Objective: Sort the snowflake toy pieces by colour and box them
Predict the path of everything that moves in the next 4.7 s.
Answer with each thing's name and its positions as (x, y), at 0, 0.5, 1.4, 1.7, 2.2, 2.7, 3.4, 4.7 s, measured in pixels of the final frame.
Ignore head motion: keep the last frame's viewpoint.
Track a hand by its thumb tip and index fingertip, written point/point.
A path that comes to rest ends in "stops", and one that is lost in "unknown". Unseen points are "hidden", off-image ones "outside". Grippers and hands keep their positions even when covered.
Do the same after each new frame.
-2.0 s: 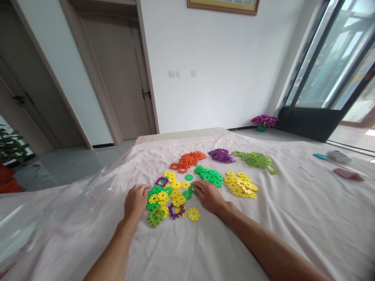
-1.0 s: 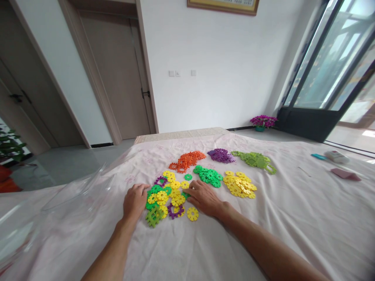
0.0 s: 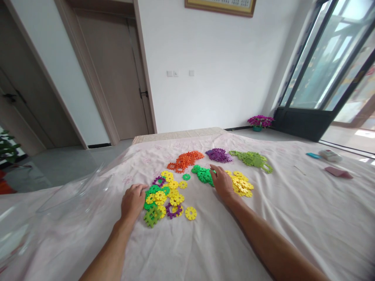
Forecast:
yellow snowflake disc: (183, 185) (182, 185) (219, 172) hidden hidden hidden hidden hidden
yellow snowflake disc: (190, 213) (190, 213) (190, 213) (190, 213) (190, 213) (190, 213) (198, 180) (209, 175)
right hand: (211, 171)/(208, 167) (188, 193)/(180, 184) (221, 169)/(217, 169) (222, 178)/(219, 175) (230, 172)/(230, 173) (193, 208)/(192, 200) (201, 181)/(200, 182) (179, 204)/(177, 204)

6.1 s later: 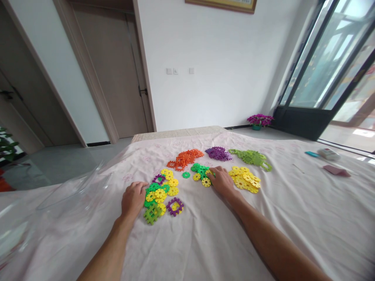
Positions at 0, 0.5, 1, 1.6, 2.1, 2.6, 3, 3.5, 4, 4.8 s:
yellow snowflake disc: (196, 177) (196, 177) (196, 177) (196, 177) (196, 177) (197, 177) (227, 165) hidden hidden hidden
yellow snowflake disc: (206, 182) (204, 182) (206, 183) (227, 170) hidden hidden hidden hidden hidden hidden
right hand: (209, 173)/(209, 169) (204, 181)/(203, 178) (205, 186)/(204, 180) (226, 166)/(226, 169) (208, 172)/(205, 169) (198, 177)/(196, 177) (230, 163)/(227, 162) (201, 177)/(192, 175) (182, 195)/(176, 195) (178, 198)/(177, 197)

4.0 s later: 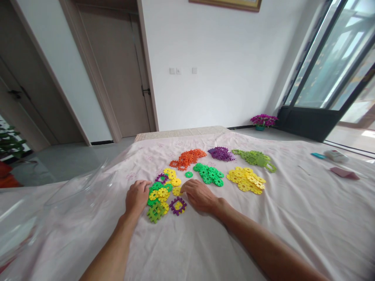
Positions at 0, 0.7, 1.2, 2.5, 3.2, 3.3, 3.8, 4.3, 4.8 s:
olive green square lattice piece: (156, 212) (156, 212) (156, 212) (156, 212) (156, 212) (156, 212) (156, 212) (156, 212) (152, 219)
yellow snowflake disc: (177, 190) (180, 194) (192, 182) hidden hidden hidden hidden hidden hidden
yellow snowflake disc: (176, 182) (176, 182) (176, 182) (176, 182) (186, 176) (193, 170) (237, 168) hidden hidden
left hand: (145, 187)/(151, 183) (146, 187)/(151, 184) (146, 187)/(151, 184) (146, 187)/(151, 184) (146, 188)/(151, 184) (146, 187)/(151, 184) (146, 187)/(151, 184) (170, 174)/(168, 168) (173, 194)/(175, 180)
right hand: (185, 195)/(179, 195) (181, 197)/(180, 196) (194, 183)/(190, 181) (182, 189)/(177, 180) (189, 176)/(185, 171) (195, 170)/(192, 168) (239, 163)/(237, 162) (187, 180)/(181, 175) (182, 182)/(179, 176)

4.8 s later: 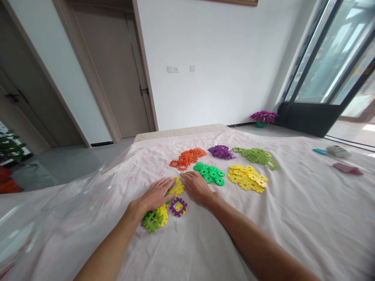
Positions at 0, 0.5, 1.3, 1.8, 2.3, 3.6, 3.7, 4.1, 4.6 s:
purple square frame piece: (178, 207) (178, 207) (178, 207) (178, 207) (178, 207) (178, 207) (178, 207) (180, 195) (175, 192)
yellow snowflake disc: (180, 187) (181, 187) (240, 166) hidden hidden hidden hidden hidden hidden
left hand: (174, 195)/(175, 180) (146, 180)/(150, 179) (149, 186)/(153, 185) stops
right hand: (183, 182)/(179, 176) (181, 192)/(179, 184) (241, 165)/(240, 164) (184, 185)/(180, 185) (176, 193)/(177, 188) (191, 194)/(188, 190) (185, 207)/(181, 195) (185, 202)/(184, 191) (181, 214)/(180, 200)

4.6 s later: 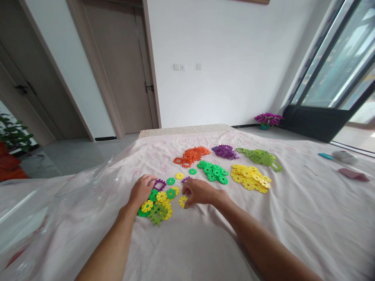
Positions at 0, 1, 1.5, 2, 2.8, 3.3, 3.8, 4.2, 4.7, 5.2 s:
olive green square lattice piece: (158, 213) (158, 213) (158, 213) (158, 213) (158, 213) (172, 202) (174, 190) (174, 190) (174, 190) (172, 195)
green snowflake disc: (193, 171) (193, 171) (193, 171) (193, 171) (193, 171) (192, 172) (193, 174) (193, 173) (206, 169) hidden
yellow snowflake disc: (183, 201) (179, 187) (220, 163) hidden hidden hidden hidden hidden hidden hidden
yellow snowflake disc: (176, 190) (177, 190) (220, 166) hidden hidden hidden hidden hidden hidden hidden
green snowflake disc: (171, 194) (171, 194) (171, 194) (171, 194) (171, 194) (175, 186) hidden hidden hidden hidden
yellow snowflake disc: (147, 206) (147, 206) (147, 206) (147, 206) (147, 206) (154, 207) (157, 202) stops
left hand: (154, 181)/(158, 180) (154, 181)/(158, 180) (154, 181)/(158, 180) (154, 181)/(158, 180) (154, 205)/(159, 179) (163, 207)/(162, 181) (150, 180)/(153, 177) stops
right hand: (185, 208)/(184, 196) (179, 191)/(179, 186) (220, 163)/(219, 159) (225, 160)/(223, 158) (180, 189)/(179, 186) (196, 177)/(190, 170) (193, 177)/(191, 173) (195, 175)/(192, 175) (207, 166)/(203, 163) (178, 192)/(171, 187)

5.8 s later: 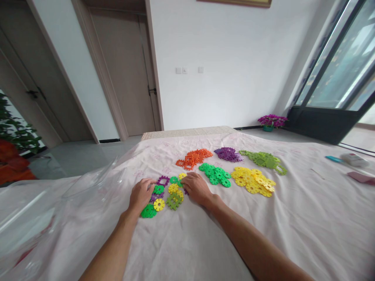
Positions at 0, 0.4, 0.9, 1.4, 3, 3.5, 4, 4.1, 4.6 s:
purple square frame piece: (191, 189) (191, 189) (191, 189) (191, 189) hidden (222, 164) (220, 163) (220, 163) (228, 153)
green snowflake disc: hidden (182, 184) (189, 177) (211, 170) hidden hidden hidden hidden hidden
right hand: (184, 185)/(180, 185) (182, 187)/(182, 183) (192, 176)/(190, 176) (210, 167)/(208, 167) unknown

